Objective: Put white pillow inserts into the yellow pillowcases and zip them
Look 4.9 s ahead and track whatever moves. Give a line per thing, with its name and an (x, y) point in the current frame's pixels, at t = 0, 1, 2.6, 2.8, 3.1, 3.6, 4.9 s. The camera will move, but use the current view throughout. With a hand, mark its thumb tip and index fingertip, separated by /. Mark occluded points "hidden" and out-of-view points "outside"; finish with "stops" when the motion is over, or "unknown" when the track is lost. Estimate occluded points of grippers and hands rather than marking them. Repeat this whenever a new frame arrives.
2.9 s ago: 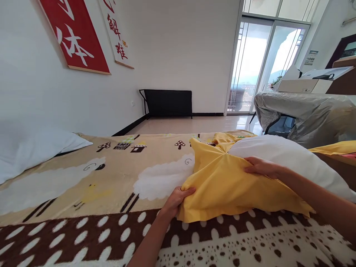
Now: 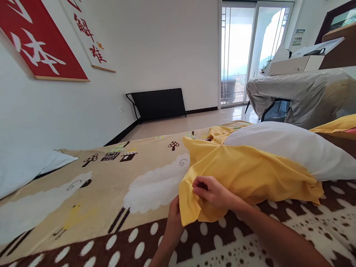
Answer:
yellow pillowcase: (239, 174) (238, 175) (238, 174) (238, 174) (239, 174) (237, 174) (252, 148)
white pillow insert: (284, 148) (284, 148) (284, 148) (284, 148) (284, 148) (284, 148) (333, 141)
left hand: (195, 204)/(192, 197) (190, 196)/(190, 189) (189, 199)/(190, 195) (189, 196)/(191, 191) (188, 194)/(191, 189) (176, 189)/(190, 193) (177, 111)/(177, 117)

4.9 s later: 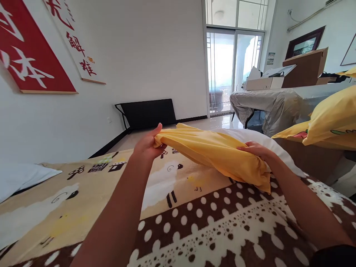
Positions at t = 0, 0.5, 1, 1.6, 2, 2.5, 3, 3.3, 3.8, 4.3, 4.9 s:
yellow pillowcase: (217, 152) (196, 184) (192, 186) (198, 184) (199, 190) (199, 199) (172, 178) (172, 187) (163, 197) (160, 195) (149, 203)
white pillow insert: (261, 145) (246, 152) (244, 152) (246, 151) (243, 157) (255, 161) (254, 163) (248, 170) (239, 183) (245, 176) (230, 180)
left hand: (161, 127)/(160, 131) (150, 200)/(145, 204) (144, 188)/(141, 187) (146, 222)/(142, 227) (153, 237)/(147, 255) (149, 249)/outside (137, 169)/(137, 159) (143, 192)/(136, 181) (129, 199)/(128, 195) (97, 199)/(99, 197) (102, 196)/(104, 192)

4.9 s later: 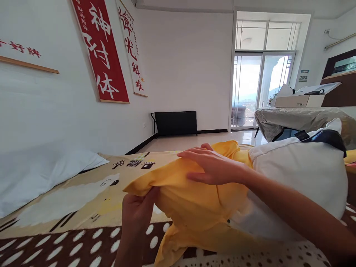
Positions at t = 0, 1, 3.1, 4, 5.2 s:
yellow pillowcase: (195, 199) (201, 208) (208, 206) (206, 208) (201, 198)
white pillow insert: (295, 189) (293, 186) (294, 181) (295, 183) (297, 193)
left hand: (160, 182)/(159, 181) (155, 188)/(160, 175) unknown
right hand: (189, 173)/(180, 157) (172, 175)/(179, 180) (168, 180)/(174, 183) (164, 186)/(171, 187) (208, 160)/(215, 158)

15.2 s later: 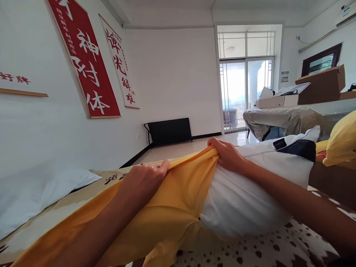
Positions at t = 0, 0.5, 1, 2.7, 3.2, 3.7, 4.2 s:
yellow pillowcase: (159, 208) (156, 196) (150, 201) hidden hidden (194, 172) (200, 168)
white pillow insert: (253, 189) (243, 189) (235, 192) hidden hidden (216, 211) (223, 205)
left hand: (162, 170)/(160, 173) (162, 153)/(152, 159) (150, 159)/(143, 168) unknown
right hand: (216, 155)/(210, 151) (231, 146)/(229, 145) (225, 149)/(220, 146) unknown

